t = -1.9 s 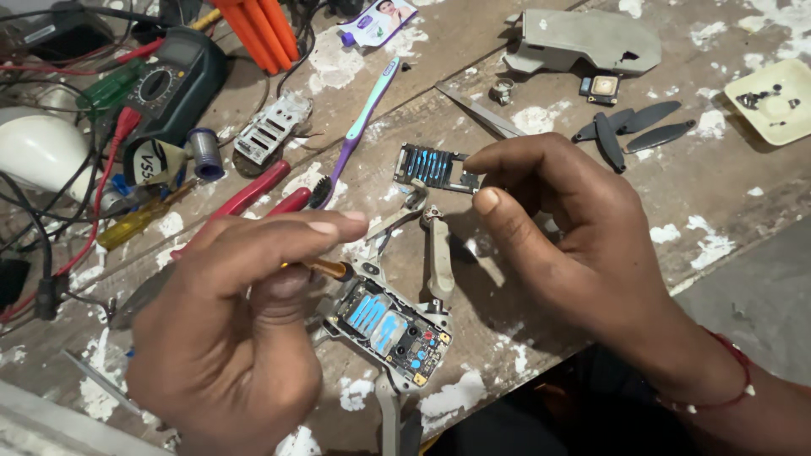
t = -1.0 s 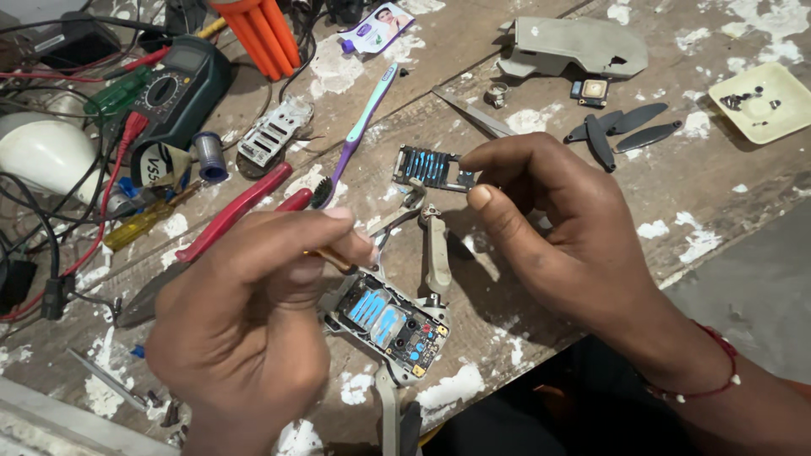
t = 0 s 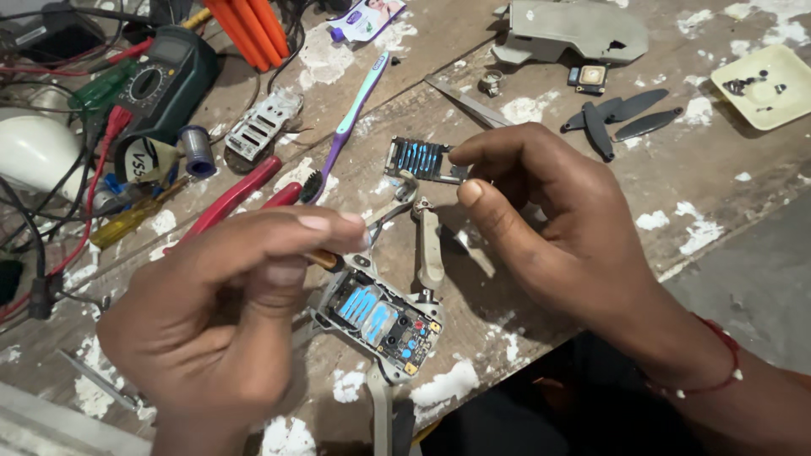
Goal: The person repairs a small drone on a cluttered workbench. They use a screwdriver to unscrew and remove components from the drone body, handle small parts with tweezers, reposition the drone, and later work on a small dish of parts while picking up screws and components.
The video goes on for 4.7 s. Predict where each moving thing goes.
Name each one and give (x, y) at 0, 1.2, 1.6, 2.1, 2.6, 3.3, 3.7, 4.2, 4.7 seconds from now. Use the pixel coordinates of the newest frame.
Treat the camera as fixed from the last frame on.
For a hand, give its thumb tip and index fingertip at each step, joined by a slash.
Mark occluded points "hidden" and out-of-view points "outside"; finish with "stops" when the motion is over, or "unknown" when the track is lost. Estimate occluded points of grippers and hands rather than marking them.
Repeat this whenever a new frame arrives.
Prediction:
orange precision screwdriver: (317, 257) (302, 253) (295, 236) (301, 245) (306, 253) (305, 255) (275, 260) (255, 275) (274, 281)
left hand: (307, 250)/(311, 232) (287, 224)/(264, 193) (278, 216)/(284, 172) (278, 249)/(321, 244) (287, 229)/(293, 206) (277, 255)/(314, 204) (283, 253)/(282, 221) (259, 247)/(224, 209) (292, 251)/(241, 210)
right hand: (468, 197)/(462, 163) (473, 200)/(468, 166) (460, 200)/(458, 165) (457, 206)/(455, 170) (461, 204)/(456, 170) (455, 210)/(449, 173) (452, 219)/(447, 186) (426, 378)/(436, 278) (365, 420)/(408, 298)

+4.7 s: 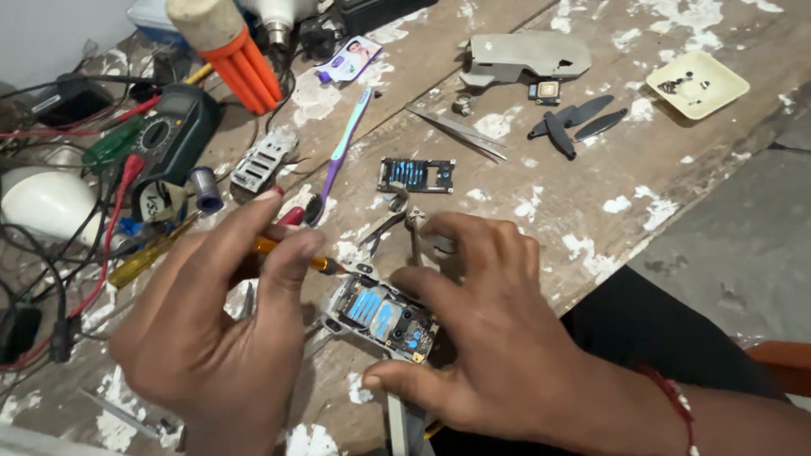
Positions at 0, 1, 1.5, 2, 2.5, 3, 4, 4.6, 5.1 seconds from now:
orange precision screwdriver: (294, 256) (306, 249) (310, 250) (313, 254) (335, 250) (339, 250) (329, 253) stops
left hand: (306, 233)/(266, 197) (311, 245)/(300, 189) (315, 240)/(305, 186) (300, 275)/(307, 194) (303, 273)/(316, 197) (317, 294)/(323, 201) (304, 297)/(302, 213) (343, 311)/(356, 240) (311, 279)/(320, 206)
right hand: (378, 383)/(405, 275) (370, 343)/(392, 263) (370, 344)/(391, 261) (371, 345)/(392, 258) (372, 343)/(393, 257) (374, 339)/(392, 251) (374, 340)/(394, 252) (375, 340)/(394, 257) (373, 339)/(392, 251)

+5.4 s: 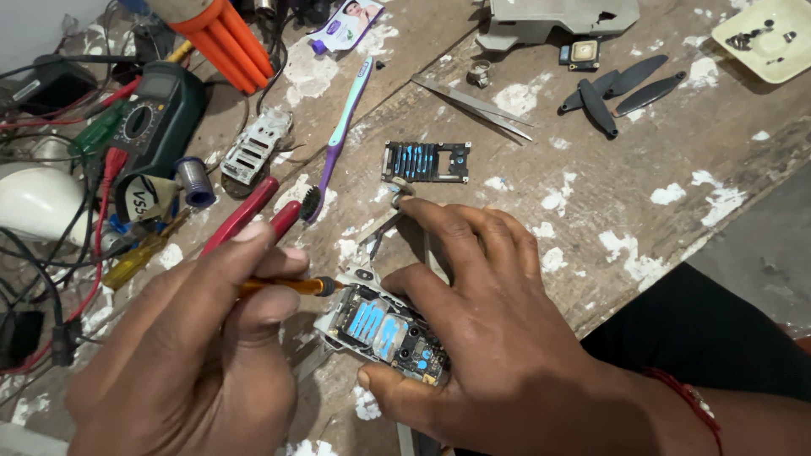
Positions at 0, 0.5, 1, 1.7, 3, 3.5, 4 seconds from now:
orange precision screwdriver: (284, 288) (279, 283) (250, 287) (220, 290) (204, 314) (225, 317) (213, 274)
left hand: (274, 293)/(250, 237) (257, 291)/(244, 226) (230, 290)/(210, 230) (177, 319)/(148, 246) (190, 291)/(207, 271) (204, 282)/(208, 259) (182, 262)/(149, 223)
right hand: (375, 383)/(393, 278) (374, 376)/(387, 269) (369, 381)/(388, 273) (364, 371)/(380, 265) (397, 281)/(393, 275) (391, 274)/(391, 268) (369, 351)/(386, 272)

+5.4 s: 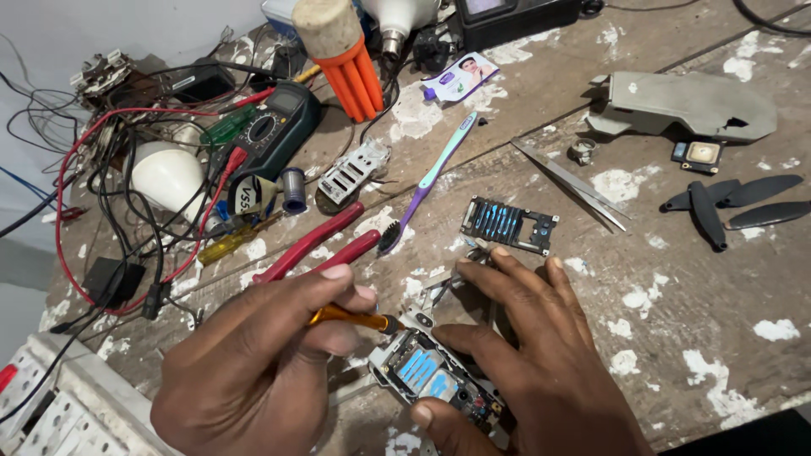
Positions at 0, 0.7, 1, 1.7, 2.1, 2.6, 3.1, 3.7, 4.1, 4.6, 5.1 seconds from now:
orange precision screwdriver: (348, 317) (358, 315) (364, 315) (410, 337) (401, 335) (391, 332) (381, 330) (402, 298) (391, 328) (396, 324) (411, 336)
left hand: (329, 317)/(334, 270) (359, 319)/(393, 273) (367, 308)/(361, 267) (375, 331)/(427, 270) (401, 320)/(389, 278) (375, 335)/(422, 289) (398, 327)/(397, 294) (408, 294)/(422, 248) (418, 329)/(396, 282) (360, 326)/(403, 281) (395, 314)/(417, 286)
right hand: (422, 410)/(447, 333) (425, 415)/(452, 333) (428, 419)/(454, 333) (428, 421)/(450, 334) (427, 419)/(453, 334) (429, 418)/(448, 333) (433, 429)/(457, 343) (442, 406)/(454, 314) (440, 420)/(461, 336) (438, 417)/(455, 330) (432, 416)/(447, 326)

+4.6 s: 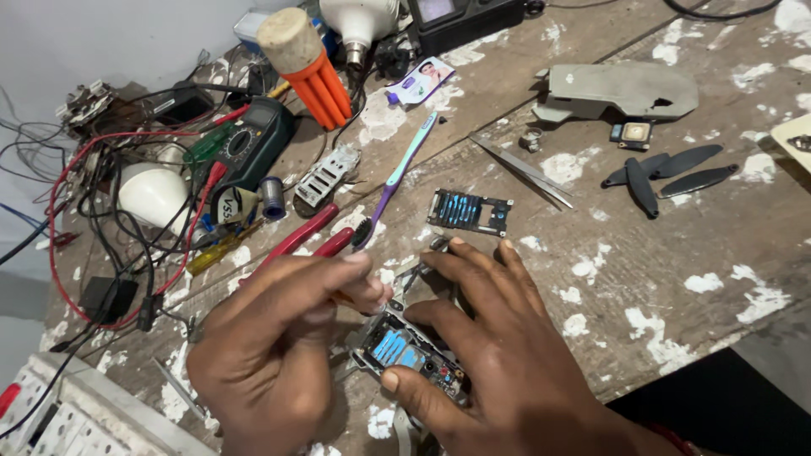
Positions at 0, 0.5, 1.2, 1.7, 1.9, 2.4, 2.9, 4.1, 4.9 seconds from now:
orange precision screwdriver: (345, 299) (354, 306) (328, 320) (326, 329) (328, 322) (323, 330) (308, 338) (312, 311) (326, 316)
left hand: (315, 304)/(346, 261) (340, 289)/(357, 264) (331, 326)/(312, 294) (333, 298)/(293, 298) (342, 301)/(303, 284) (319, 297)/(317, 279) (321, 316)/(295, 317) (299, 305)/(284, 284) (319, 298)/(287, 312)
right hand: (394, 382)/(411, 308) (387, 381)/(402, 304) (387, 397)/(409, 324) (383, 396)/(402, 325) (385, 391)/(406, 320) (388, 394)/(406, 327) (382, 395)/(395, 331) (386, 392)/(404, 324) (380, 391)/(398, 324)

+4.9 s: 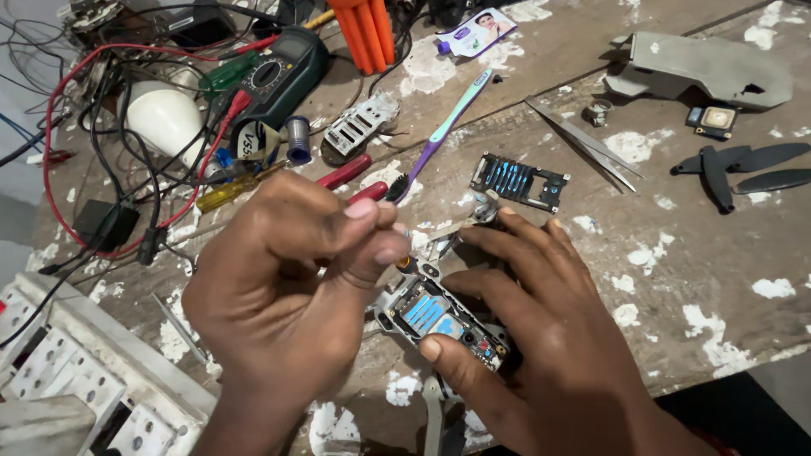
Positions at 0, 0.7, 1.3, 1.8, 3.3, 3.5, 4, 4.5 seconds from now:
orange precision screwdriver: (395, 256) (411, 249) (387, 229) (408, 249) (408, 241) (408, 237) (405, 243) (397, 236)
left hand: (387, 235)/(353, 245) (399, 218)/(389, 227) (411, 230)/(365, 227) (397, 224)/(381, 221) (396, 237)/(378, 232) (392, 231)/(374, 229) (420, 242)/(352, 220) (394, 229)/(352, 220)
right hand: (433, 349)/(457, 280) (433, 345)/(453, 276) (433, 349)/(456, 278) (434, 347)/(457, 277) (441, 346)/(463, 276) (442, 347)/(465, 276) (454, 354)/(476, 284) (444, 341)/(473, 273)

